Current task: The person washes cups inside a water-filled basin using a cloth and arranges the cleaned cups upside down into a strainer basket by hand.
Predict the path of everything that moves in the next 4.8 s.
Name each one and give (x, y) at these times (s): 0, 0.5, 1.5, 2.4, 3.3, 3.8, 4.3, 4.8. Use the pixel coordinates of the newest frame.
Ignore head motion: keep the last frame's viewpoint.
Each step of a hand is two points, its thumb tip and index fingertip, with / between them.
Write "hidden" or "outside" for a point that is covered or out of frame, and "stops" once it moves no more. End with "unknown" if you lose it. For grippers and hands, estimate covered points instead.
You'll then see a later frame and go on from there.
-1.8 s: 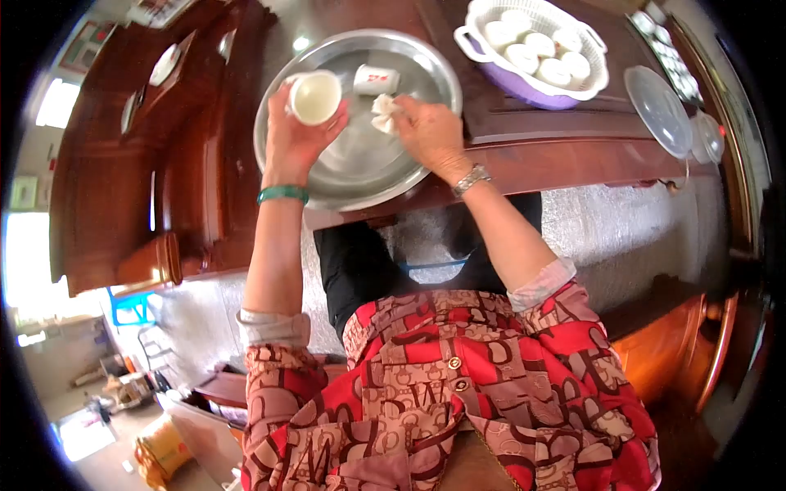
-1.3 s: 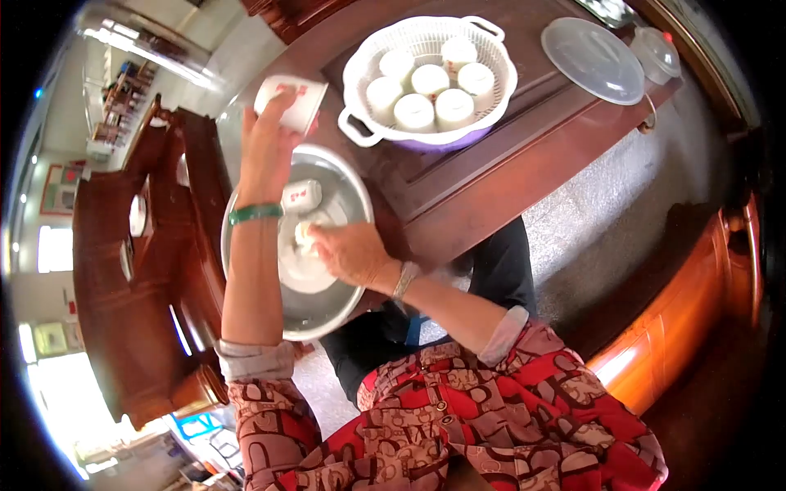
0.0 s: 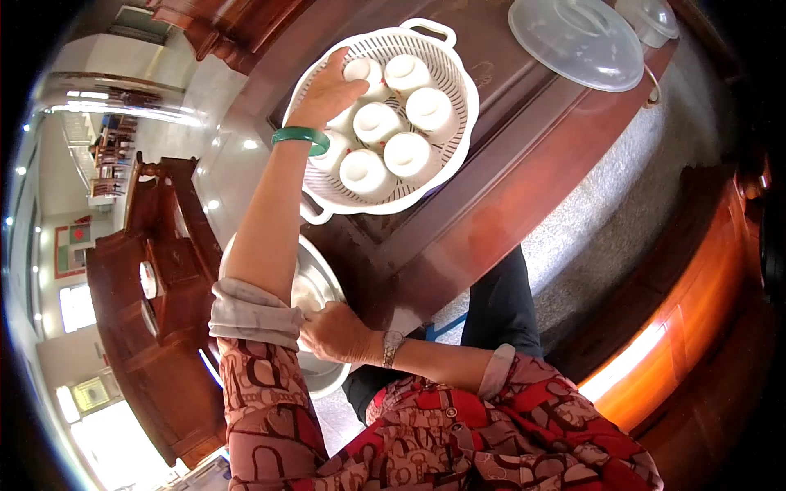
white cup with red print: (281, 266) (281, 266) (261, 303) (276, 319) (274, 328) (271, 333) (269, 348) (275, 333)
small white cloth: (307, 307) (300, 319) (296, 329) (295, 338) hidden hidden hidden hidden
left hand: (363, 84)/(343, 53) (276, 205)/(272, 188) (240, 291)/(257, 283) (251, 317)/(265, 303) (249, 320)/(270, 314) (255, 334)/(272, 318) (243, 347)/(264, 325) (257, 333)/(269, 313)
right hand: (302, 335)/(293, 315) (302, 330)/(308, 328) (301, 329)/(298, 321) (292, 332)/(291, 325) (269, 339)/(271, 343) (277, 332)/(279, 329) (281, 331)/(279, 335) (279, 324)/(282, 323)

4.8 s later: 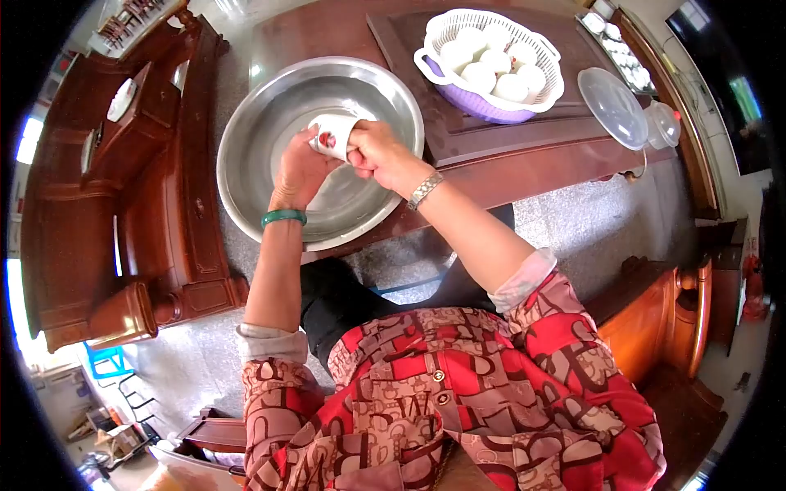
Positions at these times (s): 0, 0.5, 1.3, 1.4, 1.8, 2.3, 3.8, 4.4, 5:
white cup with red print: (334, 136) (331, 141) (322, 140) (328, 141) (321, 135) (321, 138) (316, 141) (306, 141) (296, 138)
left hand: (312, 125)/(335, 118) (305, 127)/(331, 123) (299, 130)/(318, 111) (312, 127)/(329, 121) (305, 136)/(317, 116) (290, 128)/(317, 121) (294, 134)/(312, 114) (284, 133)/(307, 117) (262, 130)/(296, 118)
right hand: (338, 135)/(335, 140) (331, 141)/(334, 151) (343, 140)/(337, 141) (350, 144)/(357, 141) (357, 119)/(355, 131) (348, 127)/(344, 133) (342, 136)/(349, 140) (335, 140)/(332, 142) (367, 140)/(367, 125)

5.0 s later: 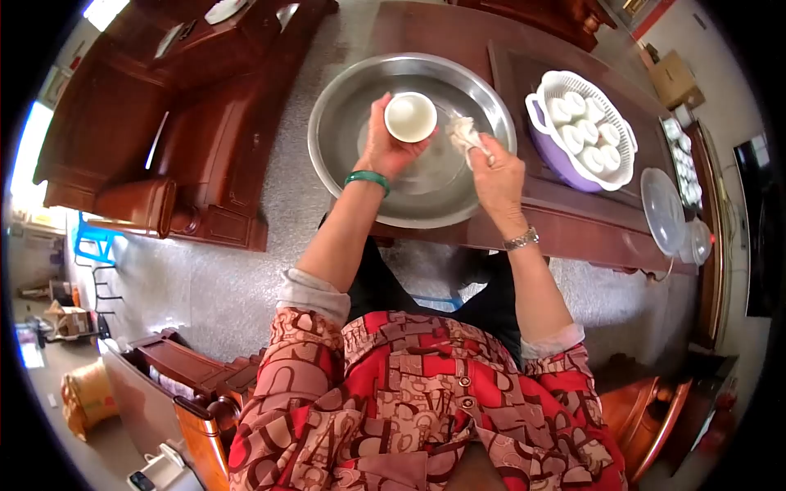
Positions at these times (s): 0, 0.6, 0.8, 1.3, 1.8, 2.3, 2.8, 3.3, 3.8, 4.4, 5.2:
white cup with red print: (410, 117) (415, 122) (413, 123) (408, 119) (416, 124) (421, 127) (429, 134) (423, 134) (430, 137) (417, 129) (421, 126)
small white cloth: (464, 135) (455, 146) (456, 146) (458, 147) (452, 157) (465, 160) (477, 163) (477, 163) (474, 165) (448, 162) (434, 167)
left hand: (384, 94)/(418, 100) (391, 92)/(421, 100) (391, 92)/(420, 101) (386, 93)/(419, 101) (396, 94)/(425, 106) (402, 96)/(435, 110) (415, 98)/(438, 110) (411, 100)/(436, 113) (422, 100)/(441, 114) (406, 99)/(419, 111) (439, 133)/(409, 104)
right hand: (475, 148)/(478, 136) (467, 159)/(468, 147) (466, 160)/(469, 146) (468, 161)/(469, 148) (461, 171)/(462, 148) (428, 162)/(440, 132) (440, 159)/(431, 124) (435, 162)/(433, 147) (434, 170)/(434, 142) (447, 170)/(448, 158) (444, 187)/(440, 183)

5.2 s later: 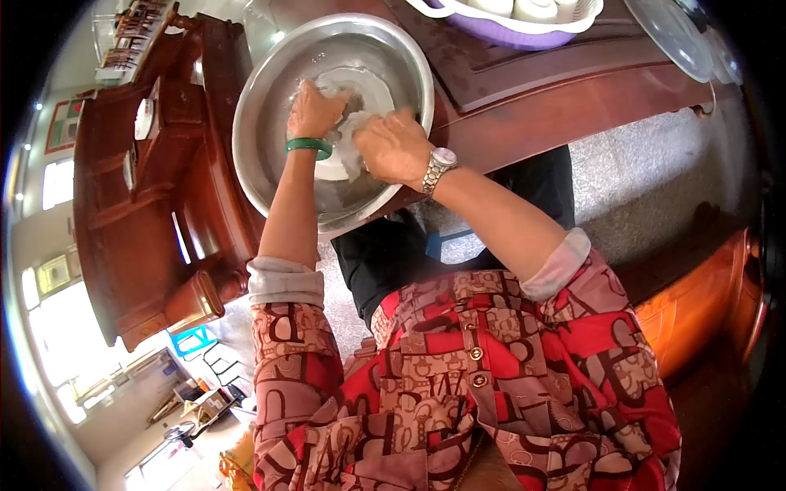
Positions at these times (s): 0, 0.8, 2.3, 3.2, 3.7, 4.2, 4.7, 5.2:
white cup with red print: (334, 101) (254, 88) outside outside outside outside outside outside
small white cloth: (352, 141) (348, 163) (362, 134) (365, 117) stops
left hand: (351, 95)/(310, 90) (249, 75)/(240, 70) outside outside outside outside outside outside
right hand: (374, 153)/(372, 150) (378, 151)/(377, 152) (365, 152)/(372, 150) stops

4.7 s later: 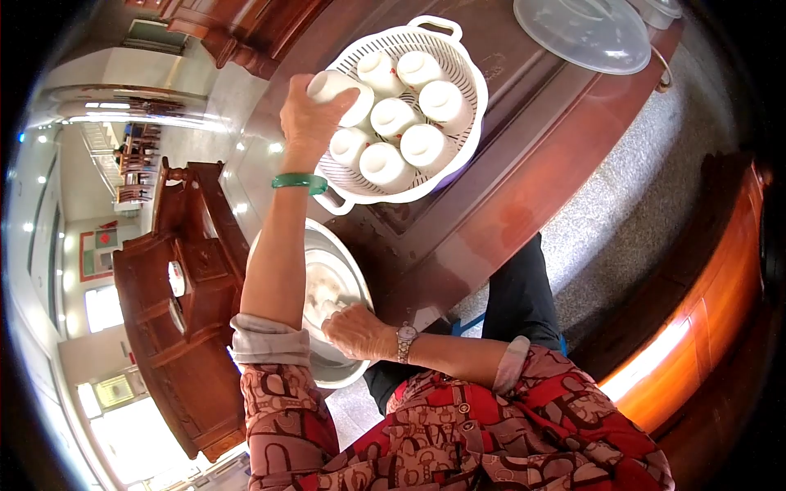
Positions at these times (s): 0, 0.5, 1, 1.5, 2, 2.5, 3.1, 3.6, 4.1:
white cup with red print: (339, 96) (341, 98) (337, 90) (323, 94) (357, 97) (358, 111) (346, 112) (317, 116) (321, 119)
small white cloth: (329, 307) (328, 305) (328, 302) (329, 305) (334, 306) (330, 309) (329, 307) (331, 311) (335, 331)
left hand: (356, 96)/(317, 83) (355, 104)/(320, 82) (351, 93)/(315, 74) (326, 82)/(306, 92) (362, 84)/(337, 93) (362, 99)/(335, 112) (350, 109)/(326, 105) (311, 113)/(303, 114) (319, 124)/(298, 122)
right hand: (339, 338)/(342, 336) (339, 337)/(343, 335) (340, 338)/(344, 335) (341, 338)/(342, 335) (336, 336)/(343, 335) (338, 335)/(341, 333) (339, 336)/(343, 335) (337, 339)/(338, 334) (392, 65)/(391, 56)

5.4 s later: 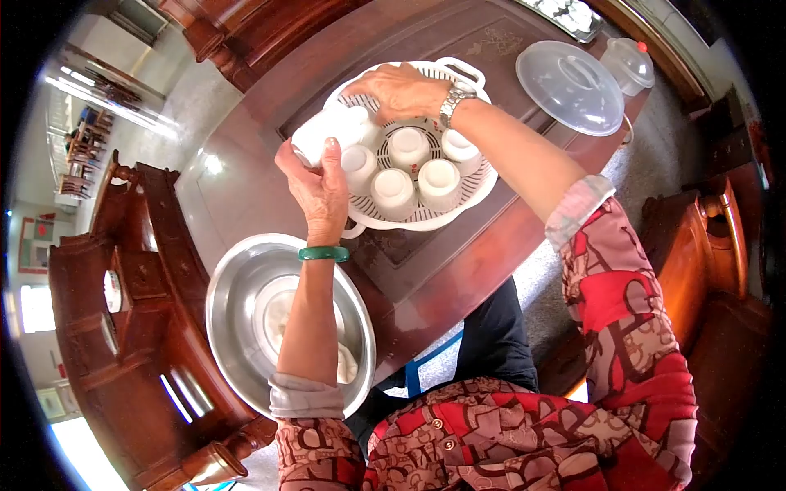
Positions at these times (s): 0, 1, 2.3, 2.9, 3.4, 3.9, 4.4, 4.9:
white cup with red print: (327, 134) (322, 136) (333, 132) (351, 127) (353, 126) (360, 132) stops
left hand: (335, 141)/(296, 137) (328, 142)/(290, 142) (347, 137)/(301, 129) (359, 140)/(341, 107) (355, 141)/(341, 106) (382, 158)/(344, 121) (416, 151)/(389, 127) (395, 135)/(361, 111)
right hand: (379, 120)/(351, 95) (389, 105)/(364, 90) (368, 193)/(376, 174) (368, 189)/(370, 164) (372, 186)/(369, 158) (417, 170)/(430, 120) (459, 147)/(454, 127) (455, 141)/(452, 110)

